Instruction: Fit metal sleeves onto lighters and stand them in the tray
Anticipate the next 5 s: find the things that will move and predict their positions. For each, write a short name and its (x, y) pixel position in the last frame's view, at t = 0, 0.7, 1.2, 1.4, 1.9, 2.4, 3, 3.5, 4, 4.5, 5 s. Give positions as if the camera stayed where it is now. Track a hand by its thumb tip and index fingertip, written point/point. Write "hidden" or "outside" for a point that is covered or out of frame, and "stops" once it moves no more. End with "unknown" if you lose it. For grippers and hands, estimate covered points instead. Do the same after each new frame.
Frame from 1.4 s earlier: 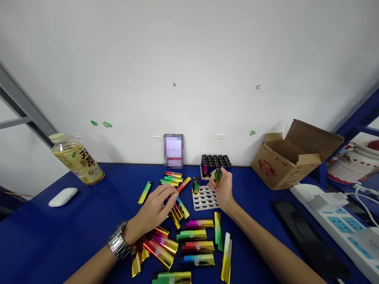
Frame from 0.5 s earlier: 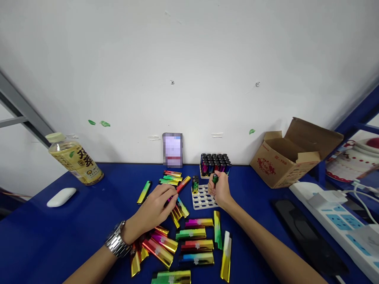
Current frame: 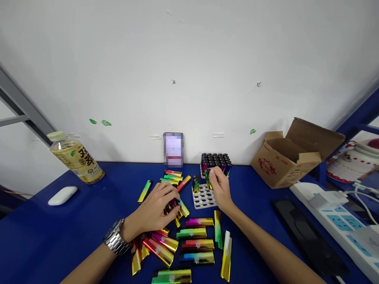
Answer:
green-gold lighter: (208, 180) (197, 188) stops
silver-gold lighter: (184, 208) (184, 208) (178, 200) (181, 194) (219, 175) (219, 178) (217, 176) (210, 188) (200, 195) stops
magenta-gold lighter: hidden (176, 207) (176, 207) (176, 207) (176, 207) (176, 207) (176, 207) (176, 207) (180, 200) (194, 211) (213, 198)
left hand: (177, 204)/(180, 202) (183, 231)/(179, 190) (179, 210)/(178, 182) (182, 210)/(175, 192) (176, 198)/(178, 187) (178, 198)/(180, 189) (182, 215)/(179, 188) (180, 212)/(179, 183) (181, 209)/(180, 180) (191, 221)/(193, 206) (190, 213)/(191, 205)
right hand: (211, 171)/(210, 183) (204, 184)/(197, 190) (199, 191)/(207, 197) (183, 199)/(193, 205) (218, 168)/(215, 174) (218, 170)/(220, 184) (218, 167)/(216, 180) (211, 182)/(208, 183) (204, 194)/(206, 203) (196, 208)/(194, 207) unknown

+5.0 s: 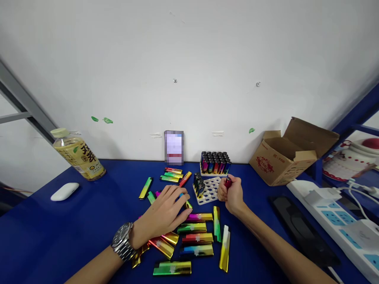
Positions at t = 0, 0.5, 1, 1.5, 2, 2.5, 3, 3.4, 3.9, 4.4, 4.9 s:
magenta-gold lighter: (212, 194) (225, 186) (215, 183) (206, 193) (203, 195) (193, 190) stops
blue-gold lighter: (186, 201) (186, 201) (186, 201) (186, 201) (186, 198) (201, 209) (198, 212) (200, 211) (231, 168) (229, 182) (229, 183)
left hand: (190, 208)/(191, 201) (190, 209)/(191, 201) (190, 208)/(187, 192) (189, 207)/(182, 184) (187, 201)/(185, 185) (185, 198)/(187, 201) (184, 197)/(186, 200) (183, 196)/(186, 199) (183, 195)/(186, 197) (173, 143)/(171, 151) (205, 187)/(198, 163)

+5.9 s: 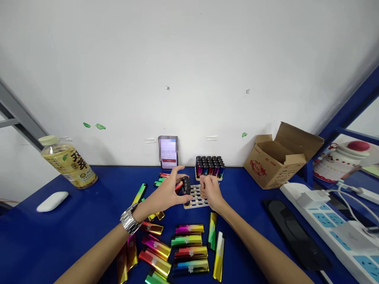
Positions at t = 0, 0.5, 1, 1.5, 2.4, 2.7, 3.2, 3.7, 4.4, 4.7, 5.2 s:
blue-gold lighter: (204, 185) (198, 177) (193, 183) (193, 178) stops
red-gold lighter: (179, 186) (179, 186) (180, 183) (177, 178) (205, 187) (206, 181) (203, 180) (195, 181) (194, 185) stops
green-gold lighter: (164, 184) (164, 184) (164, 184) (164, 184) (164, 184) (164, 184) (164, 184) (164, 184) (168, 185) (168, 188) (176, 174)
left hand: (191, 196)/(185, 168) (193, 197)/(186, 169) (179, 179)/(177, 186) (176, 181)/(172, 182) (195, 200)/(185, 169) (193, 198)/(184, 169) (194, 198)/(183, 169) (169, 177)/(169, 180) (166, 185)/(168, 186) (165, 191)/(165, 188) (178, 180)/(177, 174)
right hand: (200, 177)/(205, 186) (201, 171)/(195, 173) (190, 182)/(194, 183) (198, 183)/(196, 171) (201, 179)/(207, 189) (200, 181)/(205, 191) (206, 172)/(196, 184) (195, 180)/(195, 181) (199, 183)/(198, 187) (201, 193)/(197, 186) (192, 187)/(188, 176)

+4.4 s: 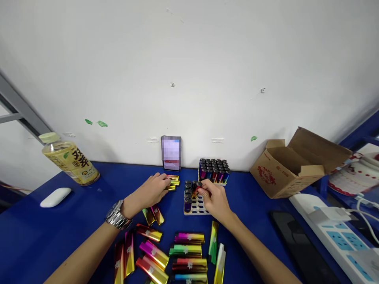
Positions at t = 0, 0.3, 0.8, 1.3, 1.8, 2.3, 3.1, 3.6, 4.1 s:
green-gold lighter: (169, 188) (169, 192) (179, 182) (215, 186) (214, 187) (212, 189) (201, 198) (199, 194) (196, 195)
left hand: (167, 188)/(169, 187) (166, 194)/(166, 190) (179, 186)/(178, 179) (174, 177)/(172, 180) (166, 182)/(166, 182) (164, 182)/(166, 182) (163, 200)/(157, 200) (167, 192)/(163, 195) (154, 201)/(149, 198)
right hand: (201, 189)/(200, 192) (204, 199)/(199, 192) (194, 195)/(190, 183) (212, 177)/(211, 194) (214, 177)/(214, 194) (211, 179)/(212, 195) (202, 187)/(204, 194) (199, 192)/(201, 191) (198, 194)/(198, 194)

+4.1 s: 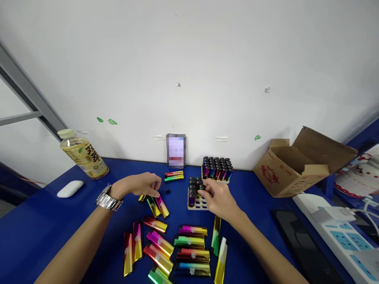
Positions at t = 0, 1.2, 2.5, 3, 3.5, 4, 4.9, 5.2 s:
magenta-gold lighter: (161, 205) (161, 196) (143, 181) (144, 185) (149, 190) (151, 191) stops
left hand: (160, 195)/(155, 192) (165, 199)/(167, 196) (158, 179)/(147, 179) (157, 183)/(149, 183) (158, 189)/(155, 185) (160, 191)/(158, 186) stops
right hand: (202, 190)/(202, 190) (200, 193)/(204, 194) (177, 194)/(171, 191) (170, 186)/(166, 185) (163, 185)/(160, 180) (163, 184)/(160, 182) (165, 185)/(161, 184) (164, 184)/(162, 186)

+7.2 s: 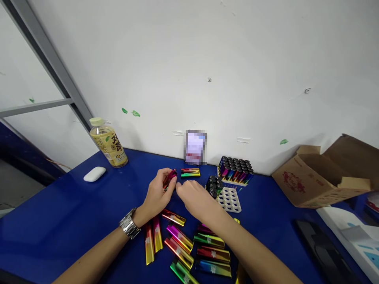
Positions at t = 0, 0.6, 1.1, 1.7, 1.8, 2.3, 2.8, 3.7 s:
magenta-gold lighter: (170, 177) (180, 188) (180, 188) (180, 188) (180, 188) (181, 187) (183, 188) (186, 192)
left hand: (175, 178)/(173, 173) (184, 191)/(186, 183) (184, 190)/(186, 182) (184, 190)/(186, 182) (184, 190)/(186, 182) (183, 191)/(185, 183) (183, 192)/(187, 183) (185, 196)/(190, 188)
right hand: (188, 194)/(179, 193) (190, 178)/(189, 184) (190, 176)/(187, 185) (192, 182)/(183, 179) (191, 180)/(183, 179) (188, 183)/(186, 182) (189, 183)/(185, 185) (187, 190)/(185, 191)

